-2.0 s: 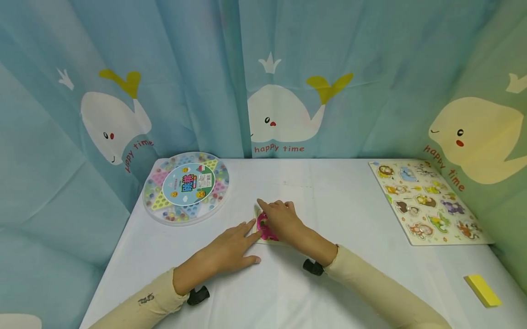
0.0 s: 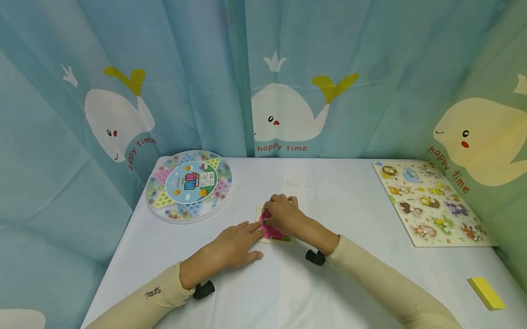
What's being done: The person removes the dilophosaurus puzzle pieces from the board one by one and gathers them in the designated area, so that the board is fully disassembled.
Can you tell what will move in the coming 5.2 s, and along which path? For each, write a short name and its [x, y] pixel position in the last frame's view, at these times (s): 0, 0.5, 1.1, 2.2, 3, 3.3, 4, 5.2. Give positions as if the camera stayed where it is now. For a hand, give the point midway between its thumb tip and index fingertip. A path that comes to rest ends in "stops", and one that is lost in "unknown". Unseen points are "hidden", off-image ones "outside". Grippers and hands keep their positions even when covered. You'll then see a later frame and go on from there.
puzzle piece with pink dinosaur head: [266, 213] [266, 213] [265, 214] [264, 213] [265, 213] [264, 213] [264, 212] [302, 204]
right hand: [274, 219] [274, 219] [275, 213] [274, 212] [274, 208] [274, 208] [271, 204] [312, 201]

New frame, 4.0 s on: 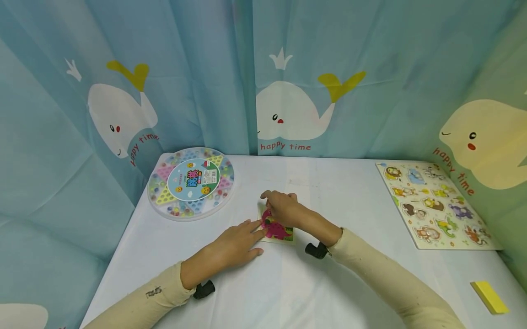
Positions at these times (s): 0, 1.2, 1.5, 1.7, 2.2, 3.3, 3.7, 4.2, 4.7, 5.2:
puzzle piece with pink dinosaur head: [267, 211] [305, 204] [314, 209] stops
right hand: [274, 204] [315, 201] [325, 205] [325, 205] [323, 206] [290, 218] [289, 218] [289, 217] [287, 216] [285, 213]

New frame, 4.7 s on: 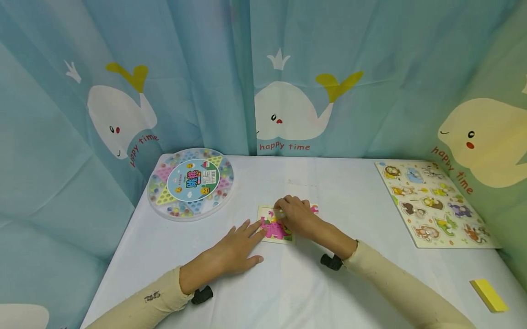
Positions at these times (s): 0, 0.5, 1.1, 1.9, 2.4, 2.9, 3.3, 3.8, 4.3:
white puzzle piece with pink tab: [275, 213] [272, 212] [273, 212] [274, 212] [274, 212] [275, 211] [276, 210] [294, 201] [331, 208]
right hand: [287, 216] [284, 213] [286, 213] [285, 213] [284, 215] [285, 213] [287, 213] [308, 202] [344, 206]

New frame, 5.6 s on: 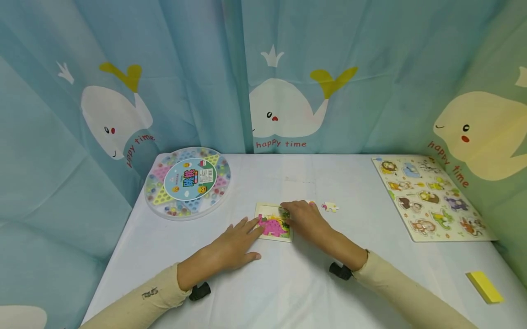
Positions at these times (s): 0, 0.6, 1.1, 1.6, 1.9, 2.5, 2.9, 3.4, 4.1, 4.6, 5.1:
corner puzzle piece with green leaves: [284, 212] [282, 212] [283, 211] [326, 201] [348, 209] stops
puzzle piece with pink dinosaur neck: [263, 219] [263, 219] [263, 219] [263, 219] [263, 219] [263, 219] [263, 219] [263, 219] [263, 218] [271, 215] [312, 214]
right hand: [294, 215] [291, 213] [293, 212] [336, 198] [360, 204] [357, 203] [315, 205] [277, 221] [276, 218] [287, 213] [325, 214]

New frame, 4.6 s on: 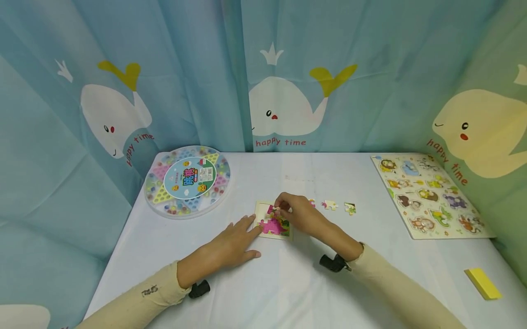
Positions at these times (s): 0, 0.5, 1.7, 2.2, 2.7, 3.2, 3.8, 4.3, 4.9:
puzzle piece with pink dinosaur neck: [271, 213] [312, 213] [312, 217] stops
pink and yellow center puzzle piece: [274, 220] [274, 220] [274, 220] [274, 220] [273, 219] [274, 217] [299, 204] [335, 214] [331, 220]
right hand: [287, 211] [324, 212] [322, 213] [294, 213] [283, 219] [281, 220] [310, 203] [348, 210] [342, 216]

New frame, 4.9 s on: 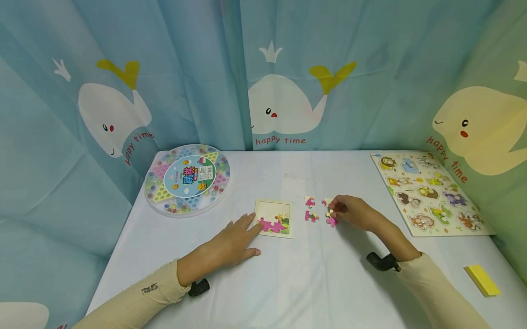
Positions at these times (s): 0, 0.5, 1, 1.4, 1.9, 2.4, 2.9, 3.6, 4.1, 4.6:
yellow and green edge puzzle piece: [283, 219] [283, 219] [283, 218] [282, 218] [282, 218] [322, 199] [354, 209] [352, 222] stops
right hand: [342, 214] [333, 211] [295, 217] [293, 219] [294, 218] [335, 199] [369, 208] [364, 220] [350, 214] [285, 221]

